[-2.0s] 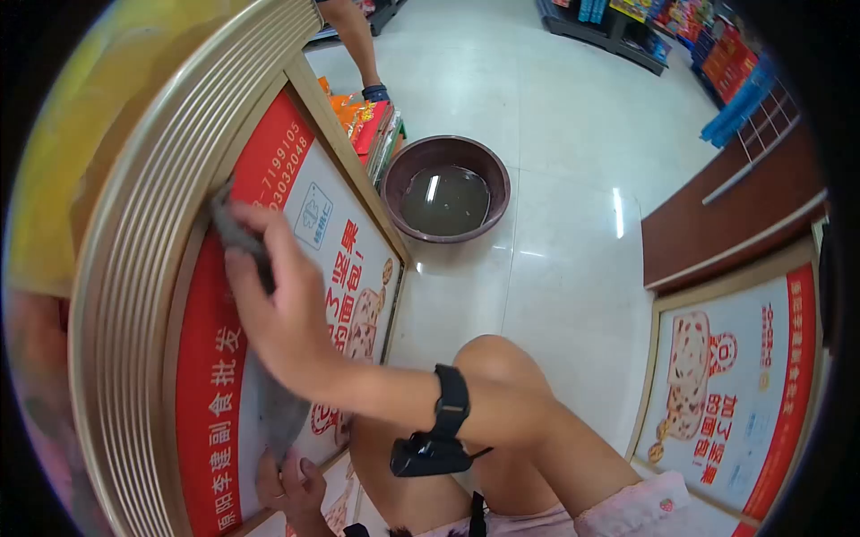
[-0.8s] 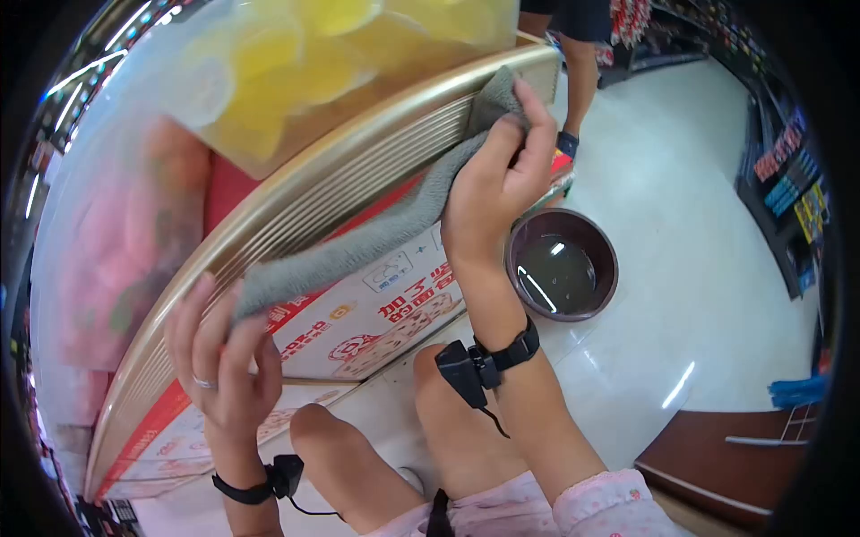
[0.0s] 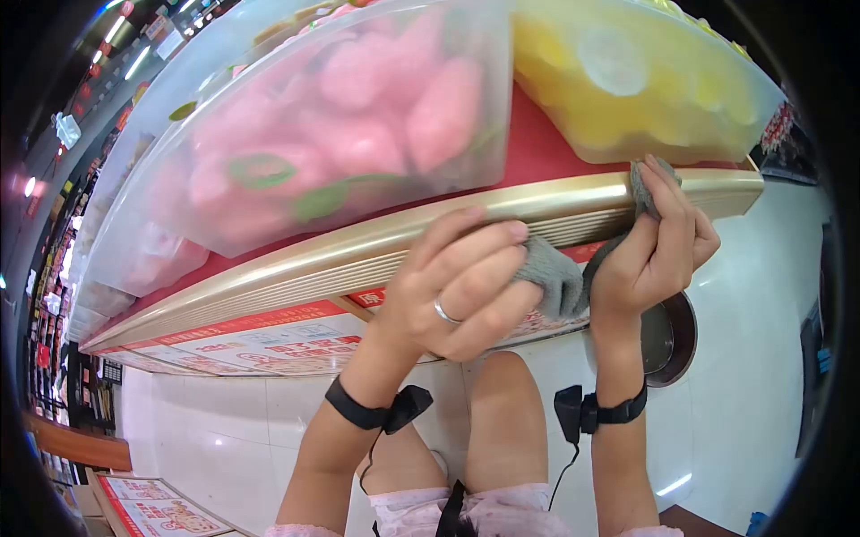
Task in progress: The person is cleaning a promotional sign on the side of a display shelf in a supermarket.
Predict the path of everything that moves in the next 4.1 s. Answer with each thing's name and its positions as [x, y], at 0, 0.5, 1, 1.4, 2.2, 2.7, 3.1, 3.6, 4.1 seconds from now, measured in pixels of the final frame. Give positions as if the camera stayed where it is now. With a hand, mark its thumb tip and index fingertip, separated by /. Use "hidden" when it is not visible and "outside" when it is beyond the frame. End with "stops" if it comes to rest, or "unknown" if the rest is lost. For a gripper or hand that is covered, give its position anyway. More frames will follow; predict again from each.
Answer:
gray cleaning cloth: [564, 282] [269, 330] [267, 327] [357, 325] [552, 255] [637, 223] [698, 206] [680, 235] [652, 267]
left hand: [519, 283]/[526, 284] [213, 321]/[200, 326] [220, 291]/[207, 283] [281, 282]/[258, 272] [227, 279]/[229, 264] [578, 210]/[595, 184] [633, 218]/[661, 197] [638, 229]/[660, 210] [571, 329]/[597, 296]
right hand: [651, 216]/[637, 173] [289, 299]/[268, 267] [400, 266]/[359, 235] [457, 251]/[415, 204] [317, 307]/[301, 262] [722, 205]/[723, 167] [755, 204]/[759, 173] [713, 230]/[744, 200] [729, 208]/[738, 193]

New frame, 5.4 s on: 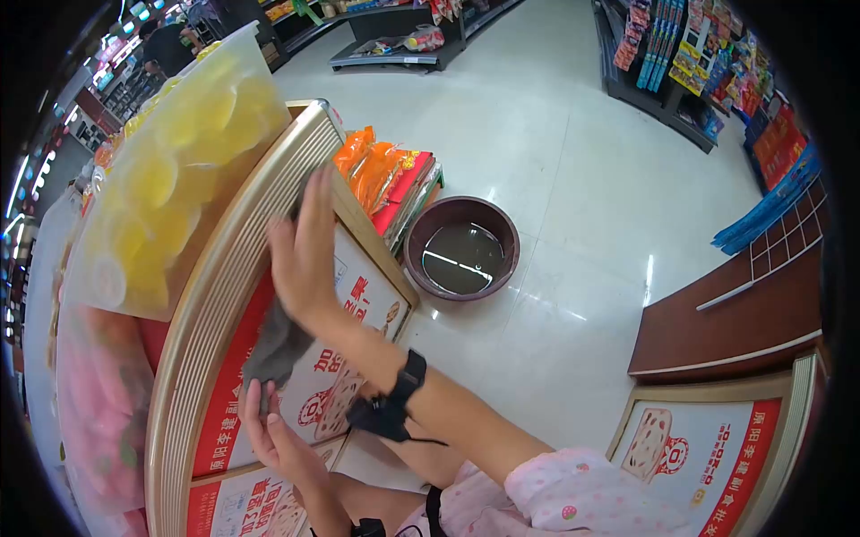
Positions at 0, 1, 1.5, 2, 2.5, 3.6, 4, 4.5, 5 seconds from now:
gray cleaning cloth: [278, 338] [297, 299] [294, 296] [302, 309] [299, 301] [373, 343] [373, 301] [352, 297] [349, 304]
left hand: [270, 412]/[255, 380] [249, 383]/[244, 361] [251, 382]/[243, 359] [250, 381]/[243, 357] [255, 377]/[249, 353] [315, 376]/[309, 363] [326, 356]/[325, 341] [289, 349]/[289, 334] [287, 349]/[291, 333]
right hand: [277, 217]/[322, 173] [318, 219]/[355, 180] [312, 221]/[339, 164] [340, 233]/[342, 179] [342, 225]/[350, 172] [417, 306]/[417, 297] [371, 220]/[371, 222] [358, 231]/[362, 229] [362, 234]/[366, 232]

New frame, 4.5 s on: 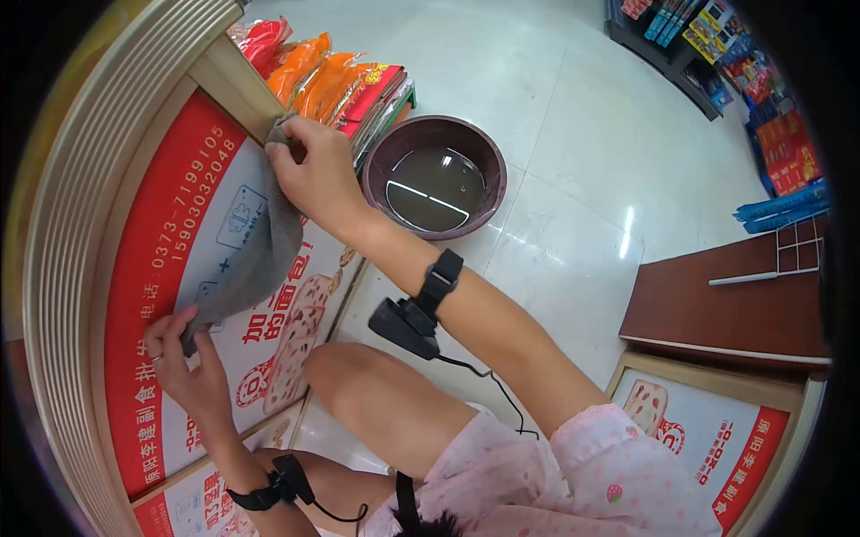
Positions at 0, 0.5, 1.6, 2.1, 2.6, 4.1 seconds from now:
right hand: [278, 148]/[286, 145] [284, 152]/[291, 149] [284, 159]/[282, 148] [285, 163]/[289, 154] [272, 158]/[277, 150] [281, 127]/[288, 129]

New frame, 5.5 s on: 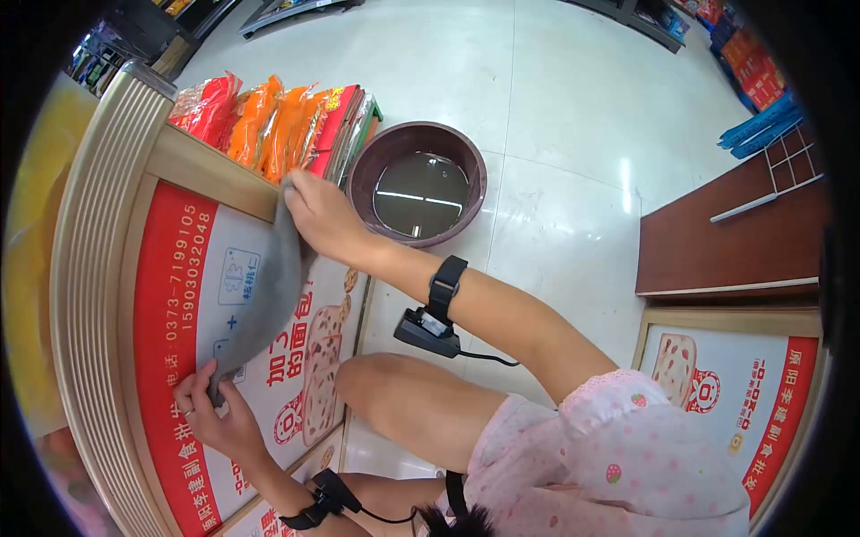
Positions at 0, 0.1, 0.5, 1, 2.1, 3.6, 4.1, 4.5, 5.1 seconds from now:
gray cleaning cloth: [275, 289] [263, 278] [267, 299] [266, 306] [256, 308] [259, 272] [261, 278] [254, 281] [265, 284]
right hand: [284, 181]/[288, 182] [259, 166]/[265, 169] [244, 187]/[247, 183] [256, 209]/[258, 204] [245, 202]/[249, 200] [252, 176]/[254, 168] [246, 178]/[254, 173] [248, 159]/[255, 153] [269, 181]/[270, 168]

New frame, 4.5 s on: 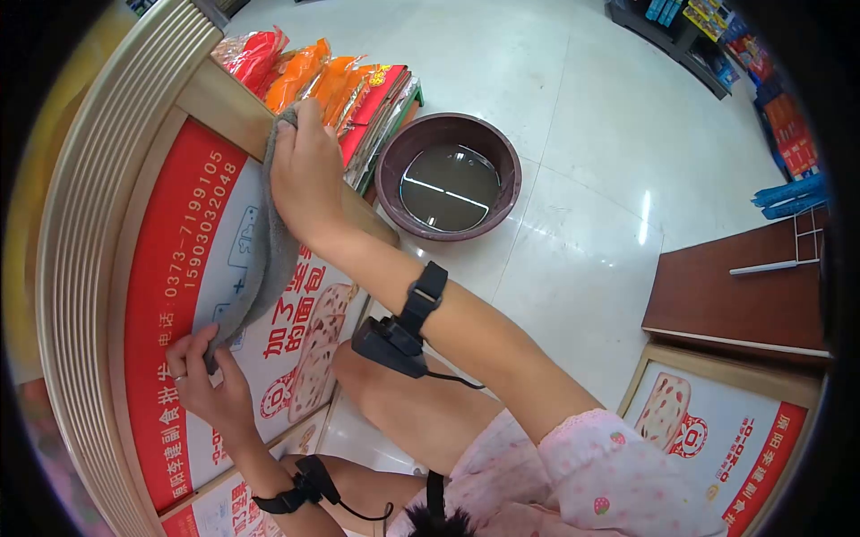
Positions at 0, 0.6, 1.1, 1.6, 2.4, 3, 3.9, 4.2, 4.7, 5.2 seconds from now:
gray cleaning cloth: [273, 252] [284, 258] [278, 266] [263, 297] [277, 274] [279, 270] [280, 261] [279, 263] [287, 265] [277, 257]
right hand: [289, 119]/[297, 115] [306, 147]/[310, 135] [292, 138]/[292, 128] [261, 172]/[278, 159] [285, 162]/[298, 159] [288, 165]/[297, 159] [285, 167]/[295, 167] [278, 164]/[290, 164] [300, 176]/[311, 178] [276, 161]/[288, 161]

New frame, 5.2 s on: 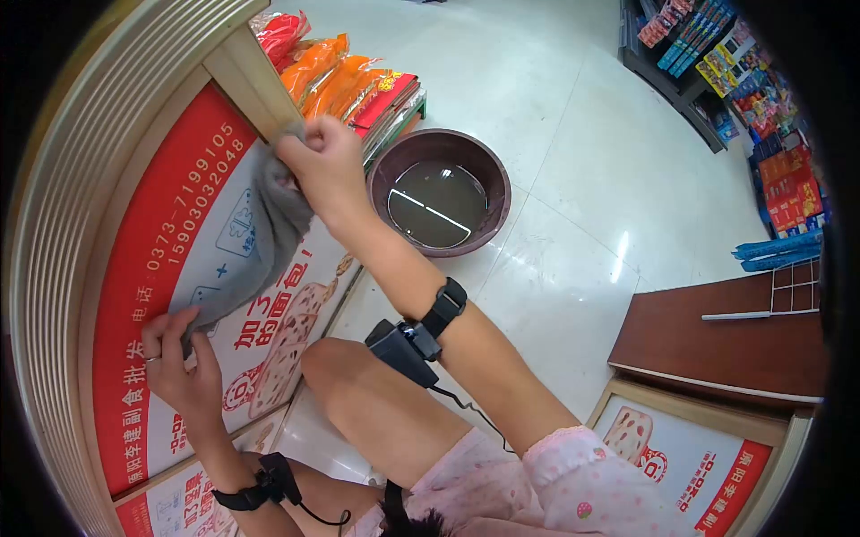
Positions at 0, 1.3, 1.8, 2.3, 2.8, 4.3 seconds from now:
gray cleaning cloth: [269, 242] [264, 220] [275, 261] [217, 282] [187, 335] [176, 445]
left hand: [186, 331]/[188, 309] [186, 326]/[188, 304] [188, 332]/[188, 309] [198, 371]/[184, 355] [205, 392]/[190, 390] [216, 476]/[208, 458]
right hand: [286, 142]/[298, 145] [294, 114]/[300, 118] [319, 170]/[322, 166] [221, 258]/[229, 210] [162, 236]/[191, 169] [197, 468]/[192, 468]

